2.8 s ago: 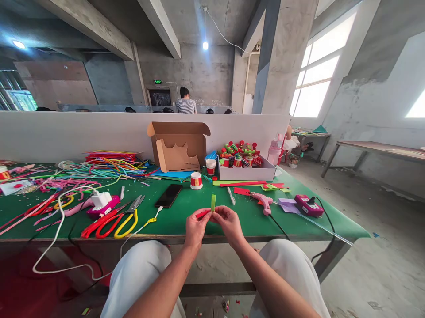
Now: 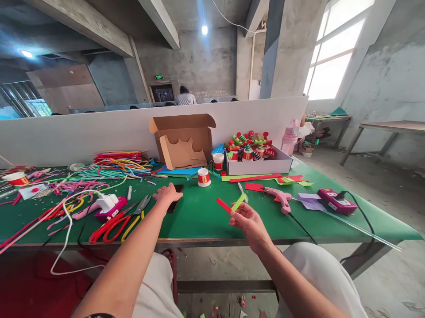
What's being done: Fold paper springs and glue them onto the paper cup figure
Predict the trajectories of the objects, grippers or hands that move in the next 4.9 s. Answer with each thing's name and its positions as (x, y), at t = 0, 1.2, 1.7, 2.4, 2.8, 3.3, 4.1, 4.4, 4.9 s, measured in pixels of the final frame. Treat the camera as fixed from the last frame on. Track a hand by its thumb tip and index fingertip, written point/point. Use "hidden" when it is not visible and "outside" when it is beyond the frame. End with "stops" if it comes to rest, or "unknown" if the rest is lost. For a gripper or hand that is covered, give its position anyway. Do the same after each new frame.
red and green folded paper strips: (232, 210) (222, 217) (222, 217) (221, 217) (221, 218) (221, 217) (221, 218) (223, 209) (229, 207)
left hand: (181, 194)/(171, 188) (153, 183)/(156, 191) (154, 184)/(157, 191) (159, 186)/(160, 194) (161, 187)/(163, 198) (158, 185)/(162, 193) (157, 184)/(161, 193) (180, 196)/(181, 203) (230, 210)/(228, 208)
right hand: (230, 211)/(232, 206) (219, 218)/(221, 211) (220, 217)/(222, 211) (219, 218)/(221, 213) (219, 218)/(220, 212) (218, 219)/(221, 212) (218, 219)/(220, 212) (222, 209)/(225, 206) (228, 210)/(232, 210)

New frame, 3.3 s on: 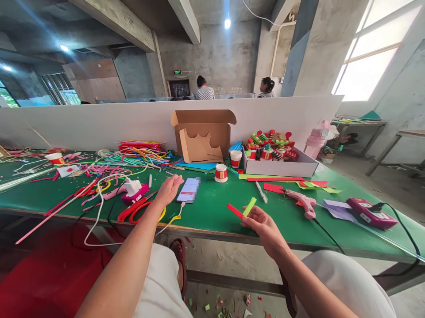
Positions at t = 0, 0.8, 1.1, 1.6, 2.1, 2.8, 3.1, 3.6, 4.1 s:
red and green folded paper strips: (244, 215) (243, 215) (246, 207) (252, 205) (248, 207) stops
left hand: (181, 176)/(183, 184) (180, 175)/(182, 184) (201, 189)/(202, 195) (254, 208)/(250, 206) (250, 206)/(247, 208) stops
right hand: (242, 215)/(242, 209) (241, 216)/(241, 209) (246, 206)/(247, 204) (252, 208)/(254, 209) (248, 209)/(248, 210) stops

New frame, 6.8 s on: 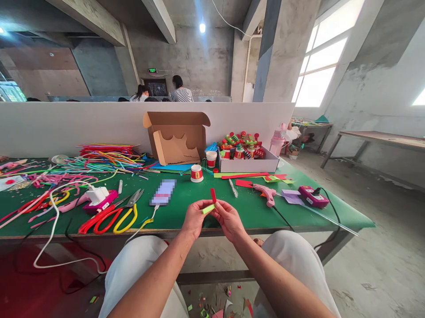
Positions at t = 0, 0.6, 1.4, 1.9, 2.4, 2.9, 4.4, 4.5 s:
left hand: (219, 206)/(216, 202) (222, 210)/(220, 199) (216, 202)/(215, 200) (219, 206)/(219, 205) (219, 205)/(219, 207) (220, 204)/(218, 200) (221, 209)/(219, 208) (222, 212)/(220, 211)
right hand: (216, 202)/(214, 201) (219, 200)/(218, 203) (215, 204)/(216, 205) (215, 210)/(216, 209) (214, 211)/(215, 209) (215, 203)/(213, 205) (216, 208)/(219, 203) (213, 210)/(219, 210)

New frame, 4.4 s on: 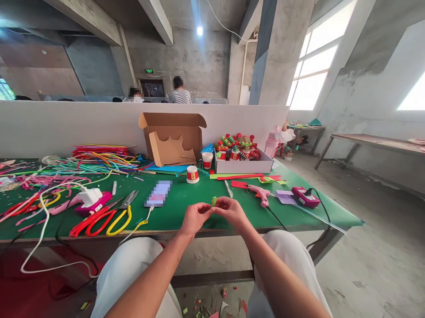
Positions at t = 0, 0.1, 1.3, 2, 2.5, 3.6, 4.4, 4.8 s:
left hand: (216, 209)/(214, 209) (216, 212)/(215, 211) (211, 204)/(209, 203) (210, 203)/(206, 202) (214, 205)/(212, 204) stops

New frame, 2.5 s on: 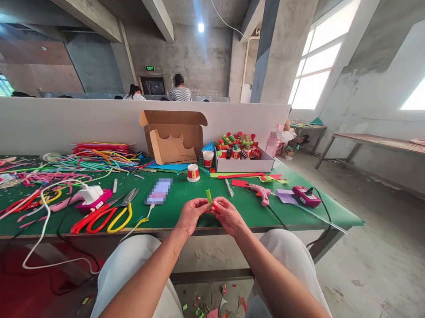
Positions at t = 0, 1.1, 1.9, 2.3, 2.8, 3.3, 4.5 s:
right hand: (214, 202)/(216, 202) (211, 202)/(209, 204) (209, 203)/(210, 204) (208, 205)/(211, 204) (207, 207)/(211, 206) (206, 209)/(210, 209) (209, 205)/(210, 203)

